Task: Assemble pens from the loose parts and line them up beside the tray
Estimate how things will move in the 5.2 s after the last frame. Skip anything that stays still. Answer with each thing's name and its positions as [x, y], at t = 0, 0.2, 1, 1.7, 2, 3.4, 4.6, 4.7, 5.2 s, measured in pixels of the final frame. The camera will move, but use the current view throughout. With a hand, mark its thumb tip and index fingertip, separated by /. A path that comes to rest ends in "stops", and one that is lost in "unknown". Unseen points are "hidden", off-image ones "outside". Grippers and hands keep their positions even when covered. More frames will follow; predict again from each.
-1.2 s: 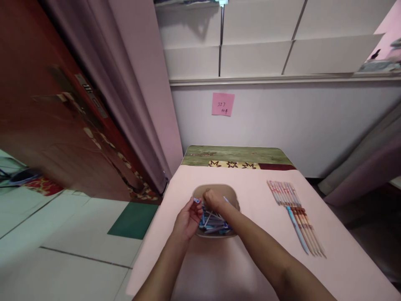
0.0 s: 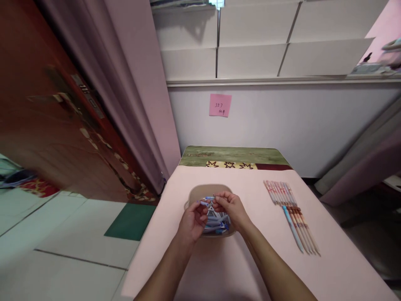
short purple-blue pen section: [204, 203] [210, 205] [212, 207] [213, 208] [214, 207] [194, 202] [212, 206] stops
left hand: [203, 203]/[204, 201] [209, 205]/[209, 204] [214, 206]/[211, 208] [215, 208]/[213, 208] [216, 208]/[213, 209] [196, 201]/[197, 200] [211, 205]/[209, 205] stops
right hand: [215, 198]/[215, 198] [216, 201]/[217, 201] [216, 207]/[216, 209] [216, 204]/[217, 209] [216, 204]/[219, 210] [219, 200]/[217, 202] [218, 210]/[216, 210] [219, 211]/[216, 211] [216, 207]/[220, 209]

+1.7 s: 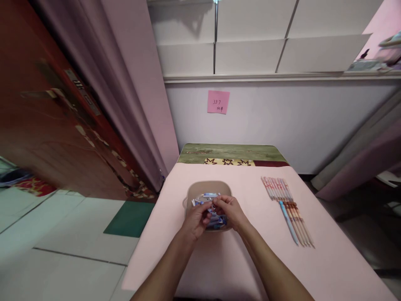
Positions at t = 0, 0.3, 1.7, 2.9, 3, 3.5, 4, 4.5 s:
short purple-blue pen section: [211, 203] [212, 203] [192, 198] [210, 202] [210, 202] [209, 204] [195, 199] [198, 201]
left hand: [213, 203]/[211, 204] [213, 204]/[211, 204] [194, 197]/[195, 196] [209, 200]/[207, 201] [210, 201]/[208, 200] [207, 201]/[207, 202] [194, 199]/[195, 200] [194, 199]/[194, 200]
right hand: [214, 200]/[214, 204] [214, 200]/[216, 205] [217, 196]/[215, 198] [216, 206]/[214, 206] [216, 207]/[213, 206] [213, 203]/[217, 204] [225, 196]/[224, 199] [210, 204]/[207, 206]

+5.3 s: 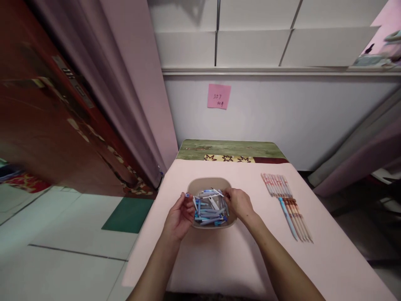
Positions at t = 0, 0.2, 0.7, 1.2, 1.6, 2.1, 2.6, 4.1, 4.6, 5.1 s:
short purple-blue pen section: [187, 195] [193, 197] [189, 195] [184, 196] [184, 196] [183, 195] [187, 198] [187, 201] [192, 190] [193, 190]
left hand: [186, 195]/[188, 195] [191, 197]/[194, 197] [187, 194]/[190, 195] [184, 194]/[186, 195] [186, 195]/[187, 195] [183, 194]/[185, 195] [186, 196]/[188, 198] [186, 200]/[189, 201] [191, 190]/[194, 191] [193, 190]/[194, 190]
right hand: [226, 197]/[224, 196] [221, 197]/[219, 196] [219, 198]/[218, 198] [207, 202]/[203, 202] [206, 198]/[204, 198] [194, 198]/[194, 192] [198, 192]/[199, 189] [237, 195]/[236, 197] [219, 193]/[217, 194] [215, 190]/[214, 193]

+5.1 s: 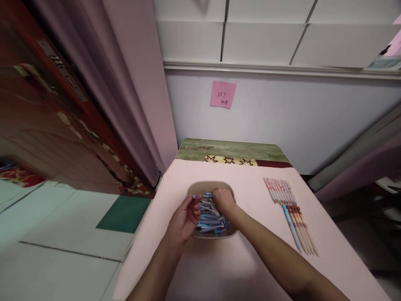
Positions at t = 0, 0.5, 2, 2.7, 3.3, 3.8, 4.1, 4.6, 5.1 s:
short purple-blue pen section: [194, 196] [192, 200] [217, 228] [218, 227] [197, 217] [196, 210] [200, 209] [202, 209] [205, 209]
left hand: [193, 197]/[194, 197] [191, 200]/[193, 201] [215, 224]/[219, 228] [217, 226]/[220, 227] [196, 215]/[198, 218] [196, 209]/[198, 213] [198, 206]/[199, 210] [201, 207]/[203, 211] [204, 207]/[206, 210]
right hand: [217, 196]/[215, 199] [217, 199]/[216, 200] [233, 240]/[230, 234] [227, 240]/[223, 235] [247, 225]/[248, 220] [247, 220]/[245, 216] [239, 213]/[237, 209] [227, 209]/[224, 206] [232, 206]/[230, 200]

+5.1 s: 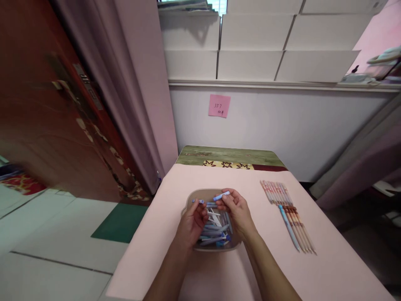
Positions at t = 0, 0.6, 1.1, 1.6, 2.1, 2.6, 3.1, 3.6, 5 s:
short purple-blue pen section: [200, 201] [193, 199] [191, 202] [187, 202] [187, 203] [187, 204] [192, 207] [186, 205] [192, 210]
light blue pen section: [221, 196] [232, 204] hidden hidden hidden hidden hidden hidden hidden
left hand: [200, 200]/[201, 203] [194, 198]/[196, 199] [190, 201]/[192, 202] [187, 199]/[188, 202] [187, 201]/[188, 204] [188, 201]/[189, 204] [191, 205]/[193, 205] [183, 204]/[186, 203] [192, 208]/[192, 205]
right hand: [224, 196]/[223, 192] [229, 206]/[228, 203] [229, 212]/[226, 206] [224, 209]/[222, 208] [218, 210]/[216, 210] [214, 206]/[212, 205] [213, 205]/[212, 205] [227, 203]/[223, 204] [220, 204]/[218, 204]

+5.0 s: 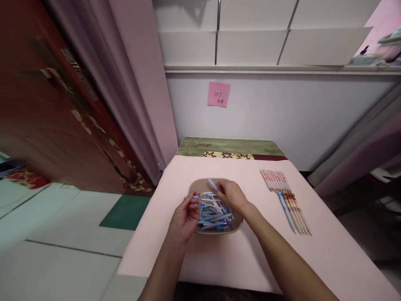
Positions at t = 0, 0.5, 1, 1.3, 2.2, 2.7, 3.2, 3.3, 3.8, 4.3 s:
short purple-blue pen section: [193, 197] [213, 204] [186, 196] [189, 198] [188, 194] [196, 185] [201, 184] [201, 184] [204, 186] [209, 189]
lavender pen barrel: [214, 186] [221, 193] [196, 186] [197, 189] [195, 186] [200, 179] [206, 179] [205, 179] [207, 180] [214, 184]
white pen refill: hidden hidden hidden hidden hidden hidden [227, 175] [228, 175] [224, 176] [225, 186]
left hand: [193, 196]/[193, 193] [214, 199]/[214, 196] [188, 191]/[190, 189] [190, 193]/[192, 191] [188, 189]/[189, 189] [195, 179]/[196, 180] [200, 179]/[200, 181] [200, 179]/[200, 180] [203, 180]/[204, 182] [209, 182]/[209, 184]
right hand: [220, 192]/[218, 192] [220, 196]/[219, 193] [216, 200]/[215, 201] [218, 204]/[217, 206] [218, 200]/[216, 201] [225, 195]/[221, 196] [239, 178]/[237, 176] [240, 177]/[238, 175] [237, 179]/[233, 177] [227, 186]/[229, 170]

